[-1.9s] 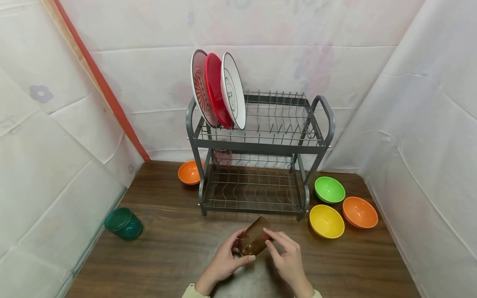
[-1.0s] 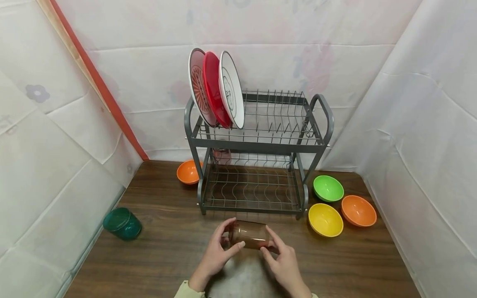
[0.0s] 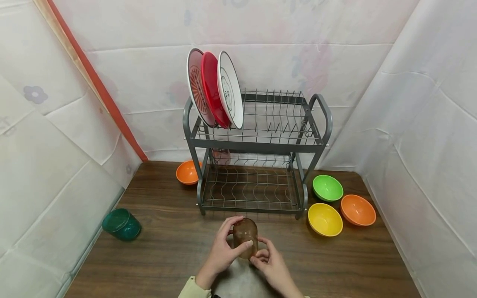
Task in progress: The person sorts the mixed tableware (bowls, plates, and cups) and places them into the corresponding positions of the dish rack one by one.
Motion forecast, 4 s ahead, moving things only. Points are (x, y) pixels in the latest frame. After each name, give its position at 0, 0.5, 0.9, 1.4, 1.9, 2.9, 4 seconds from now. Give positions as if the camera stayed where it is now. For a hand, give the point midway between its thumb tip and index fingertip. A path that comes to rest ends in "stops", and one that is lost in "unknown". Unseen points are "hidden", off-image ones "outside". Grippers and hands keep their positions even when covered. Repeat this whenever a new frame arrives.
brown translucent cup: (245, 237) (247, 237) (249, 236) (252, 227) (248, 190) (247, 156) (246, 154)
left hand: (241, 230) (245, 233) (248, 233) (252, 224) (247, 188) (244, 150) (243, 149)
right hand: (247, 248) (248, 249) (248, 248) (251, 245) (248, 247) (247, 250) (237, 270)

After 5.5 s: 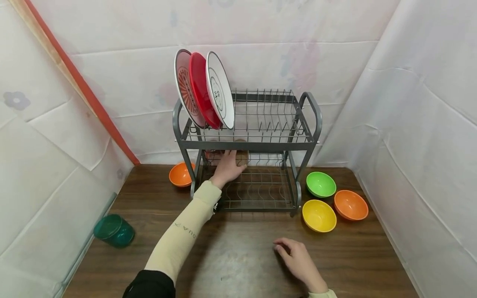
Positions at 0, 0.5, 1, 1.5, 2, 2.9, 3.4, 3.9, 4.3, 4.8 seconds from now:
teal translucent cup: (114, 231) (114, 231) (114, 231) (114, 231) (115, 226) (137, 222) (162, 216) (194, 223) (222, 229) (238, 231)
left hand: (237, 153) (236, 180) (203, 203) (147, 216) (118, 226) (124, 221) (139, 215) (170, 219) (200, 223) (215, 227)
right hand: (269, 246) (271, 246) (267, 249) (262, 254) (263, 253) (259, 254) (259, 253) (254, 250) (250, 245) (247, 241)

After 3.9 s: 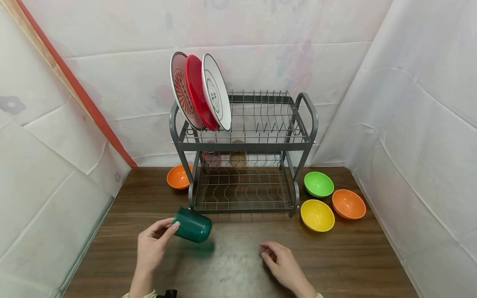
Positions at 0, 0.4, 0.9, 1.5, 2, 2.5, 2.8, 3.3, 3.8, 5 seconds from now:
teal translucent cup: (192, 225) (221, 231) (237, 232) (243, 232) (247, 231) (250, 233) (253, 234) (256, 235) (257, 232) (268, 187)
left hand: (169, 222) (198, 225) (213, 229) (220, 233) (224, 235) (228, 243) (234, 248) (243, 252) (245, 249) (217, 236)
right hand: (254, 251) (249, 246) (246, 242) (251, 236) (253, 233) (254, 230) (251, 231) (246, 232) (246, 232) (264, 190)

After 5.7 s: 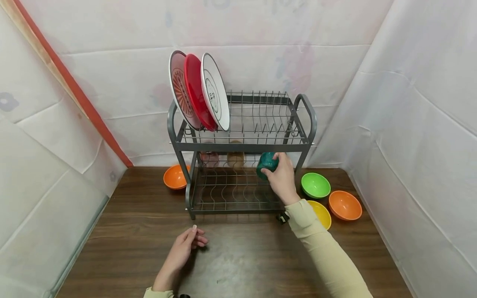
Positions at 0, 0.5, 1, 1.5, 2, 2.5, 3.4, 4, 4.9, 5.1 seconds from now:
teal translucent cup: (267, 166) (261, 159) stops
left hand: (193, 231) (193, 233) (199, 234) (211, 239) (212, 240) (216, 242) (212, 239) (196, 235) (203, 238) (205, 238)
right hand: (261, 164) (258, 150) (256, 149) (257, 149) (254, 150) (251, 153) (246, 210) (280, 223) (295, 228) (294, 230)

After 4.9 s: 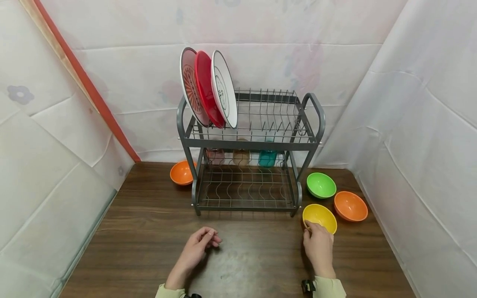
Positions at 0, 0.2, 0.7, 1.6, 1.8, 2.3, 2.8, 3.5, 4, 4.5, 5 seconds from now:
yellow bowl: (320, 219) (318, 221) (306, 225) (285, 232) (273, 236) (251, 239) (247, 245) (245, 242) (242, 246) (242, 245) (242, 241)
left hand: (208, 234) (210, 234) (208, 230) (209, 227) (214, 227) (226, 232) (240, 247) (238, 250) (230, 243) (227, 235) (229, 231)
right hand: (300, 227) (299, 229) (290, 230) (277, 235) (268, 239) (248, 249) (243, 253) (244, 248) (247, 242) stops

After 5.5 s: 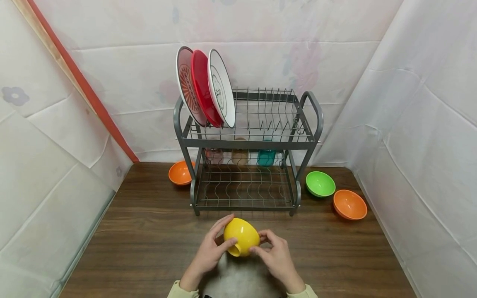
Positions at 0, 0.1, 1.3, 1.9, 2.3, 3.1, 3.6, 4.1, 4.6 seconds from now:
yellow bowl: (241, 237) (242, 235) (238, 228) (246, 217) (250, 205) (265, 186) (271, 183) (275, 183) (277, 183)
left hand: (229, 227) (229, 226) (237, 225) (245, 215) (248, 203) (264, 181) (270, 180) (274, 182) (275, 181)
right hand: (245, 244) (245, 245) (237, 248) (251, 244) (259, 246) (279, 236) (290, 233) stops

